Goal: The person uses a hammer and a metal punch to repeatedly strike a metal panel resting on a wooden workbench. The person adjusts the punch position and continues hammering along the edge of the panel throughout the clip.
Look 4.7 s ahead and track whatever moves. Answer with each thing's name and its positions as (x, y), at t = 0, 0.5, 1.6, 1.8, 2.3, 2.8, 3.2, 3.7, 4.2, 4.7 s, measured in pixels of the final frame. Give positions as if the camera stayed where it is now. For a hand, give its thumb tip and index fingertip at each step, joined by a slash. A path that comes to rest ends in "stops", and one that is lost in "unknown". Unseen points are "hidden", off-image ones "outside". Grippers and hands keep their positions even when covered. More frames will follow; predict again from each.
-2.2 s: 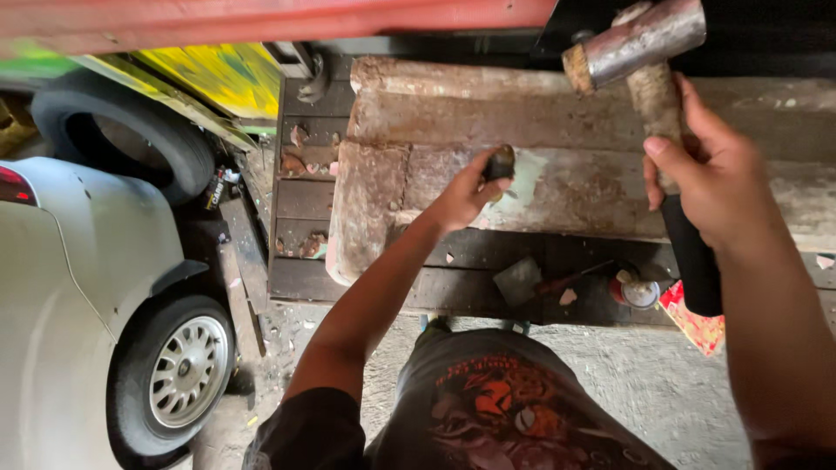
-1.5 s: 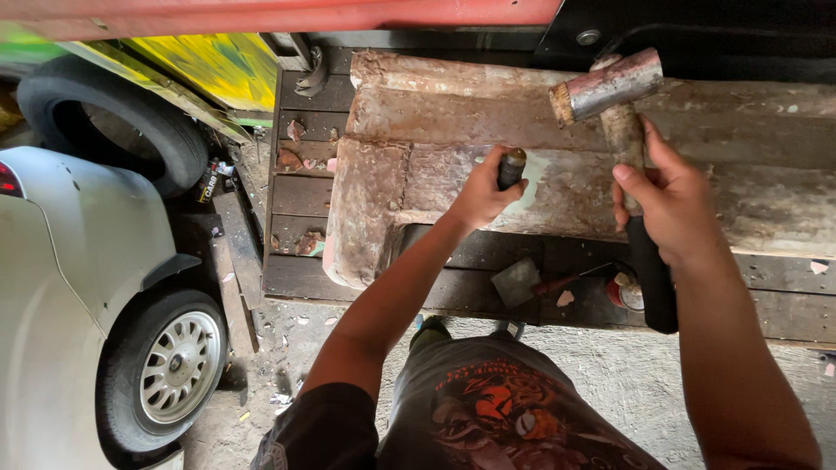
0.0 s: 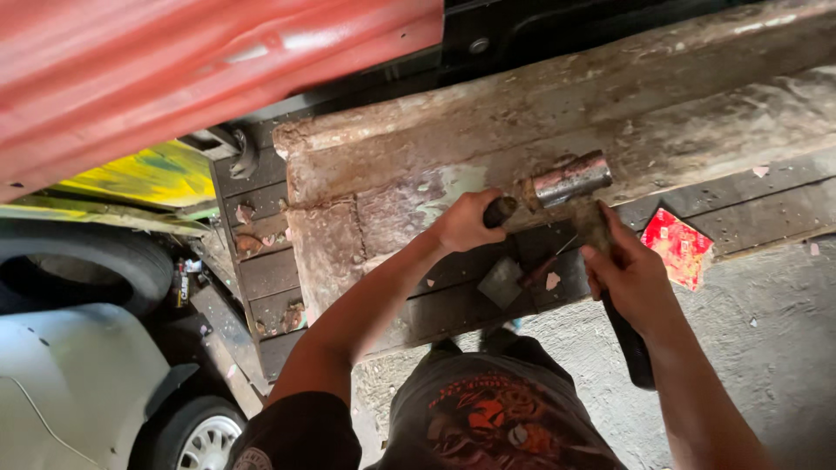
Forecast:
steel hammer with black grip: (601, 248) (602, 259) (598, 267) (592, 263) (604, 248) (581, 240) (582, 239) (581, 233) (615, 219) (611, 212)
metal punch with black and yellow handle: (496, 213) (473, 216) (503, 216) (500, 214) (486, 215) (483, 212) stops
left hand: (500, 232)/(503, 206) (475, 232)/(487, 206) (512, 235)/(517, 207) (508, 234)/(513, 205) (494, 229)/(496, 206) (490, 230)/(495, 204) (494, 224)/(493, 201) (493, 223)/(493, 200) stops
right hand: (583, 253)/(598, 204) (579, 250)/(587, 209) (586, 258)/(611, 218) (583, 254)/(608, 213) (587, 244)/(609, 199) (566, 239)/(586, 193) (568, 240)/(585, 194) (567, 235)/(584, 187) (577, 227)/(586, 184) (602, 214)/(621, 161)

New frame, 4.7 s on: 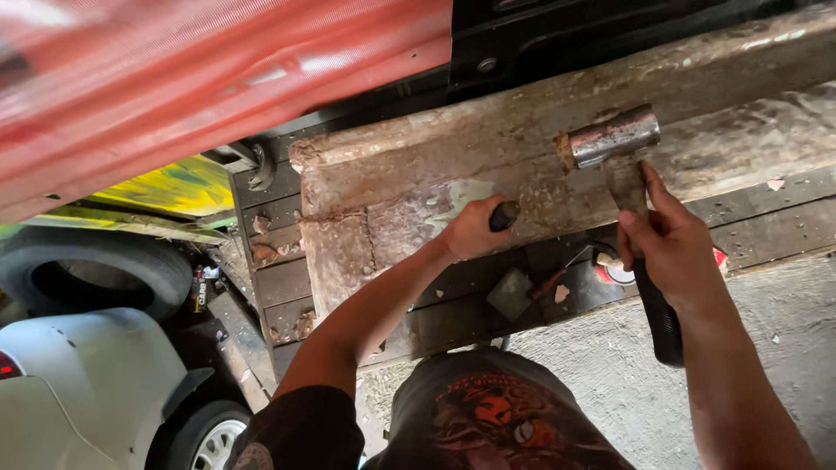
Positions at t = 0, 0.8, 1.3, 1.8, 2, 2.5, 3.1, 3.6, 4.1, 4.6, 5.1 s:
steel hammer with black grip: (634, 215) (649, 211) (643, 224) (611, 213) (595, 204) (605, 219) (571, 176) (572, 164) (569, 164) (465, 174) (408, 167)
metal punch with black and yellow handle: (502, 217) (513, 231) (474, 202) (410, 256) (408, 263) (402, 260) (409, 267) (401, 257) (396, 249) (402, 240) (417, 249)
left hand: (508, 232)/(510, 211) (514, 251)/(521, 225) (486, 221)/(481, 195) (428, 244)/(409, 244) (426, 253)/(407, 253) (420, 250)/(400, 248) (419, 252)/(399, 254) (411, 243)/(397, 243) (407, 241)/(395, 238) (417, 225)/(408, 228) (427, 235)/(417, 234)
right hand: (625, 217)/(641, 165) (631, 218)/(648, 171) (633, 229)/(656, 175) (600, 212)/(602, 165) (584, 208)/(580, 163) (589, 220)/(593, 171) (564, 181)/(536, 159) (562, 168)/(541, 160) (562, 172)/(533, 150) (462, 193)/(413, 163) (406, 188)/(344, 167)

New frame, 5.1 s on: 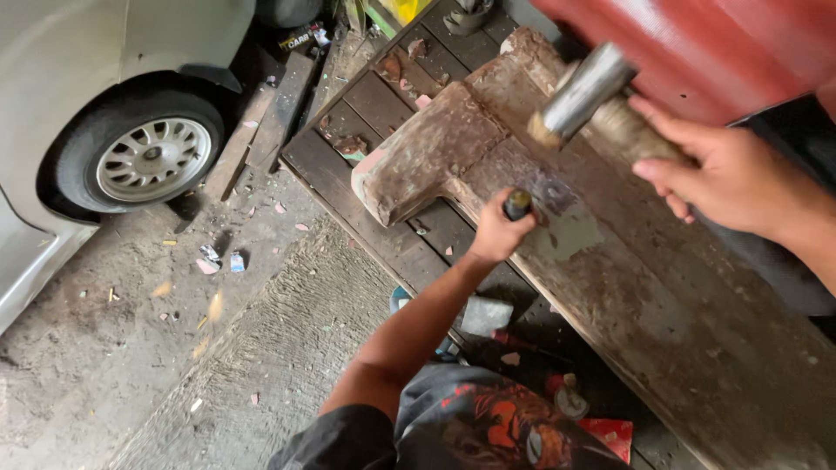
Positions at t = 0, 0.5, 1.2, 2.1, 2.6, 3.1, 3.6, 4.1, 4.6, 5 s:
steel hammer with black grip: (664, 163) (670, 170) (606, 180) (650, 168) (632, 149) (699, 162) (674, 312) (677, 337) (660, 327) (654, 343)
metal punch with black and yellow handle: (517, 208) (497, 181) (509, 192) (486, 181) (494, 181) (487, 184) (519, 249) (475, 265) (497, 203) (533, 164)
left hand: (537, 212)/(534, 202) (519, 185)/(510, 179) (530, 196)/(525, 188) (508, 181)/(501, 175) (513, 187)/(509, 180) (509, 187)/(504, 180) (539, 253)/(530, 238) (492, 277)/(485, 258) (510, 218)/(508, 188) (544, 177)/(552, 149)
right hand: (640, 170)/(632, 99) (649, 176)/(647, 107) (596, 187)/(580, 128) (628, 171)/(635, 100) (598, 162)/(598, 84) (680, 172)/(695, 91) (657, 308)/(660, 288) (667, 332)/(670, 308) (650, 319)/(654, 305) (645, 331)/(650, 329)

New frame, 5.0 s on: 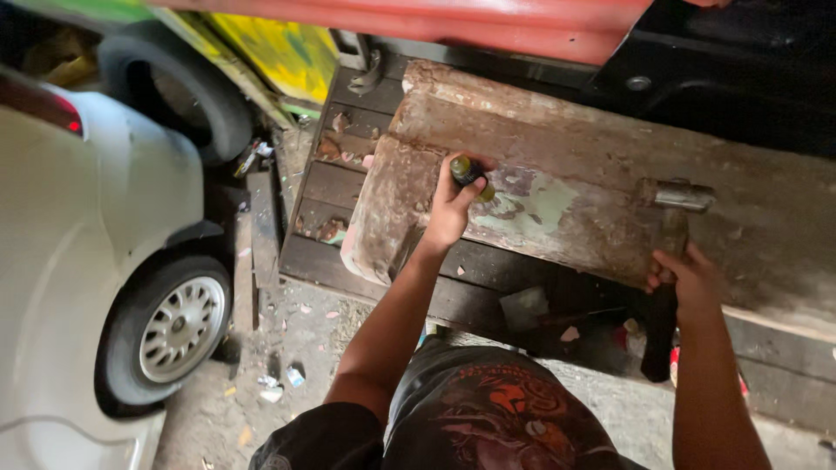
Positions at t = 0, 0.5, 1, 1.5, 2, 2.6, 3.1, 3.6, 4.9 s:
steel hammer with black grip: (670, 261) (662, 309) (645, 299) (641, 222) (632, 208) (636, 283) (602, 303) (608, 311) (640, 92)
metal punch with black and yellow handle: (468, 175) (491, 160) (518, 141) (538, 139) (535, 142) (488, 251) (490, 260) (508, 142) (514, 138)
left hand: (483, 180)/(475, 155) (505, 167)/(503, 147) (527, 148)/(527, 133) (549, 150)/(543, 137) (549, 152)/(546, 136) (498, 266)/(501, 247) (496, 269)/(501, 257) (526, 145)/(519, 132) (529, 145)/(524, 142)
right hand: (656, 255)/(660, 250) (650, 303)/(658, 293) (635, 295)/(640, 289) (623, 223)/(637, 187) (613, 204)/(626, 171) (622, 280)/(634, 250) (589, 299)/(604, 269) (594, 309)/(607, 283) (616, 88)/(616, 28)

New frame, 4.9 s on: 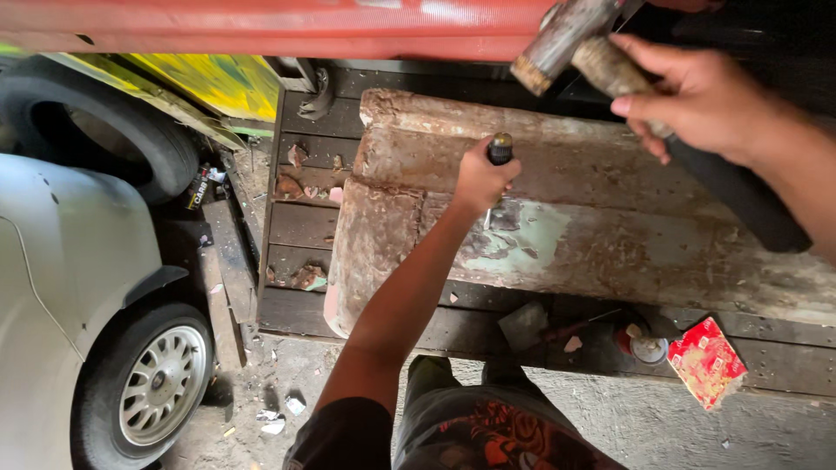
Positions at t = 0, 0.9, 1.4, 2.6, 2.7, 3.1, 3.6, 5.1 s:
steel hammer with black grip: (647, 111) (647, 99) (629, 109) (589, 127) (593, 129) (644, 205) (653, 243) (659, 151)
metal punch with black and yellow handle: (499, 155) (498, 151) (502, 150) (510, 151) (504, 150) (493, 174) (503, 163) (525, 162)
left hand: (517, 162)/(510, 158) (516, 154)/(505, 152) (524, 159)/(511, 151) (526, 158)/(513, 152) (524, 157)/(511, 150) (515, 176)/(507, 172) (523, 167)/(509, 161) (543, 171)/(537, 159)
right hand: (620, 111)/(608, 37) (618, 91)/(613, 19) (604, 107)/(597, 42) (562, 126)/(546, 73) (567, 128)/(557, 65) (627, 213)/(639, 148) (640, 240)/(655, 185) (632, 153)/(631, 89)

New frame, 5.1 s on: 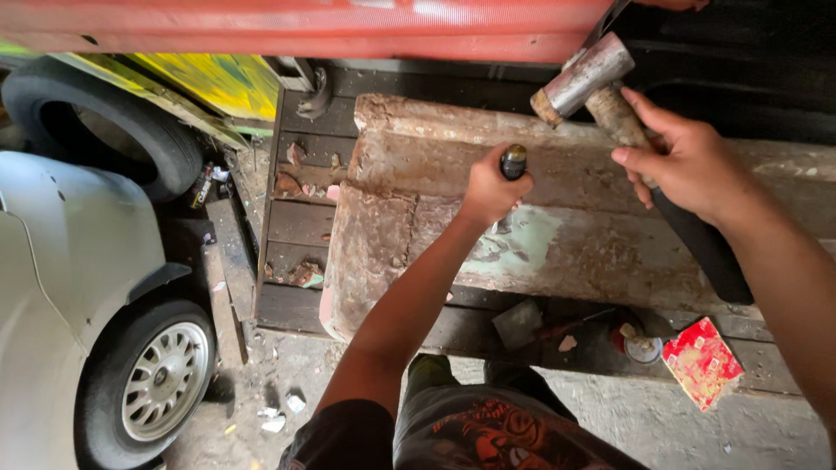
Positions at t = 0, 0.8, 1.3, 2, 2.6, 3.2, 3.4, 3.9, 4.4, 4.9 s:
steel hammer with black grip: (643, 157) (665, 123) (655, 124) (640, 129) (665, 215) (690, 295) (693, 295) (685, 275) (669, 303) (687, 266)
metal punch with black and yellow handle: (512, 166) (515, 166) (510, 164) (508, 164) (485, 171) (521, 167) (537, 175) (552, 176) (553, 181) (563, 192)
left hand: (530, 175)/(525, 163) (533, 176)/(525, 169) (527, 171)/(516, 165) (528, 170)/(519, 161) (508, 168)/(496, 164) (538, 180)/(533, 168) (552, 194)/(555, 177) (564, 194)/(564, 183) (561, 201)/(565, 191) (562, 216)/(583, 199)
right hand: (615, 159)/(616, 93) (630, 126)/(633, 48) (624, 115)/(627, 39) (611, 122)/(612, 50) (648, 216)/(665, 158) (676, 291)/(698, 244) (682, 292)/(703, 243) (669, 275)/(690, 225) (658, 301)/(682, 256) (678, 266)/(708, 219)

